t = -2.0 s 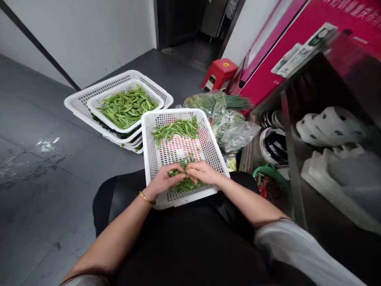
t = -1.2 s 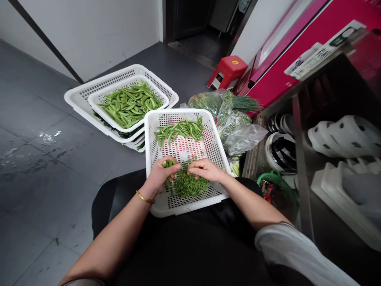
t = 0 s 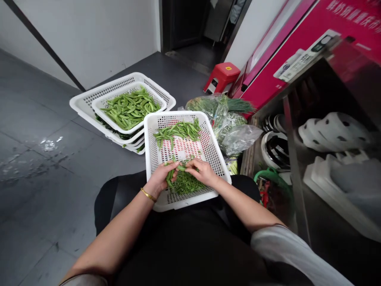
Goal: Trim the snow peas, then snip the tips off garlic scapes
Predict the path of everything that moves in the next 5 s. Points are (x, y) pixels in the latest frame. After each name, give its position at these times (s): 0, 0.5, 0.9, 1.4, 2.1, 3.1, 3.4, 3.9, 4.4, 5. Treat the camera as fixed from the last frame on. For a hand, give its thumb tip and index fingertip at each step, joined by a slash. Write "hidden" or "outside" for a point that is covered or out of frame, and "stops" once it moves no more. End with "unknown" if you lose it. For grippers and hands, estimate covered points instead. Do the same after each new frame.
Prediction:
handful of snow peas: (171, 175) (173, 178) (183, 183) (167, 164) (156, 165) (158, 168) (159, 170) (168, 176) (173, 184) (176, 190)
left hand: (181, 163)/(179, 166) (185, 171)/(184, 171) (193, 187)/(192, 188) (179, 165)/(178, 155) (162, 155)/(165, 154) (162, 153)/(162, 161) (170, 155)/(168, 159) (181, 165)/(178, 167) (185, 181)/(183, 182) (188, 185)/(183, 188)
right hand: (186, 170)/(186, 169) (209, 150)/(208, 151) (188, 183)/(195, 187) (193, 159)/(199, 165) (205, 174)/(210, 178) (172, 145)/(178, 146) (175, 150)/(177, 154) (186, 176)/(187, 178) (205, 162)/(202, 154) (184, 179)/(179, 176)

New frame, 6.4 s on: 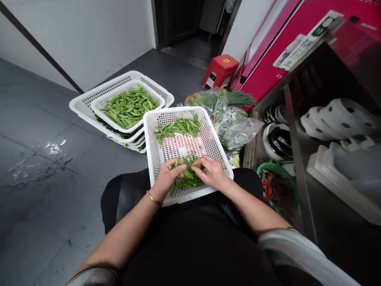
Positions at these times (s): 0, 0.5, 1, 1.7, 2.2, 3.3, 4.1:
handful of snow peas: (176, 173) (133, 128) hidden hidden hidden hidden hidden
pile of untrimmed snow peas: (177, 127) (177, 127) (177, 127) (177, 127) (178, 125) (171, 136) (173, 141)
left hand: (185, 164)/(180, 169) (136, 116)/(134, 117) (130, 87)/(136, 89) (174, 144)/(173, 142) (168, 130)/(162, 126) (164, 133)/(165, 135) (166, 142)/(166, 139)
right hand: (195, 167)/(195, 169) (202, 169)/(194, 162) (183, 145)/(183, 147) (188, 132)/(188, 129) (183, 130)/(189, 123) (180, 132)/(178, 127) (189, 141)/(187, 138)

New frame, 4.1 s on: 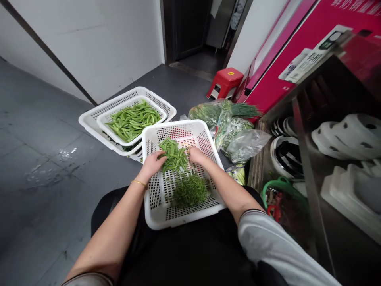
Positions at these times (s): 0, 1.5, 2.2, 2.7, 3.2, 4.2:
small bunch of snow peas: hidden (178, 202) (172, 194) (163, 195) (176, 206) (175, 204)
left hand: (165, 157)/(166, 153) (180, 215)/(176, 209) (174, 185)/(174, 187) (171, 182)/(174, 187) (186, 204)/(185, 212) (188, 209)/(183, 209)
right hand: (190, 155)/(187, 152) (214, 181)/(210, 175) (192, 193)/(195, 195) (188, 166)/(189, 169) (190, 196)/(190, 196) (185, 196)/(188, 202)

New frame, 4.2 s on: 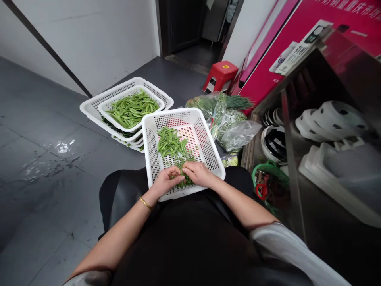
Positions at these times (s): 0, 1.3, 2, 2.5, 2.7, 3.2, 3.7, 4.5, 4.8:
small bunch of snow peas: (174, 175) (170, 172) (169, 170) (159, 165) (164, 167) (162, 166) (152, 165) (170, 174) (166, 172)
left hand: (185, 178)/(181, 179) (181, 174)/(180, 172) (180, 175)/(178, 171) (171, 163)/(163, 165) (175, 168)/(168, 168) (171, 163)/(172, 167) (157, 158)/(158, 158) (182, 173)/(179, 174) (177, 173)/(178, 174)
right hand: (183, 169)/(185, 174) (177, 187)/(178, 187) (182, 165)/(183, 167) (195, 161)/(195, 157) (181, 170)/(182, 173) (185, 166)/(186, 171) (174, 158)/(173, 158) (180, 191)/(180, 191) (179, 175)/(179, 177)

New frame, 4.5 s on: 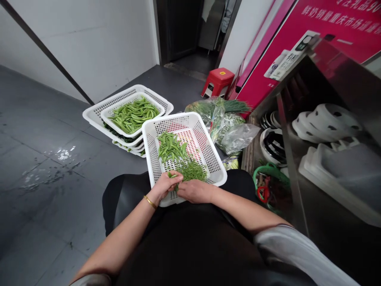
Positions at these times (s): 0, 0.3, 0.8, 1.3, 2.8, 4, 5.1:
small bunch of snow peas: (172, 178) (168, 176) (169, 170) (166, 172) (158, 168) (164, 169) (169, 173)
left hand: (184, 177)/(181, 178) (179, 176)/(180, 178) (178, 171)/(179, 170) (176, 172)/(176, 175) (171, 165)/(170, 168) (165, 162)/(170, 160) (177, 171)/(173, 174)
right hand: (182, 194)/(182, 195) (181, 178)/(181, 181) (191, 158)/(191, 159) (182, 168)/(181, 166) (203, 154)/(204, 157) (190, 157)/(191, 156) (180, 169)/(183, 171)

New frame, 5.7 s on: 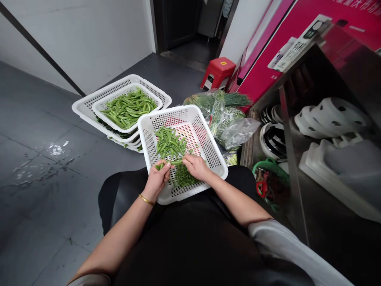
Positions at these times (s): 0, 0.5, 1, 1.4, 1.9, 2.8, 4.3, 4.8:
small bunch of snow peas: (161, 166) (168, 169) (154, 164) (168, 167) (169, 173) (170, 178) (159, 167) (160, 167)
left hand: (172, 164)/(169, 167) (178, 171)/(175, 171) (162, 156)/(161, 161) (179, 166)/(175, 168) (177, 171)/(176, 174) (176, 175)/(177, 179) (166, 160)/(166, 164) (172, 165)/(173, 166)
right hand: (182, 160)/(182, 165) (181, 170)/(183, 173) (180, 148)/(186, 150) (179, 177)/(183, 176) (178, 166)/(180, 168) (178, 171)/(183, 173) (193, 164)/(192, 166) (179, 162)/(181, 167)

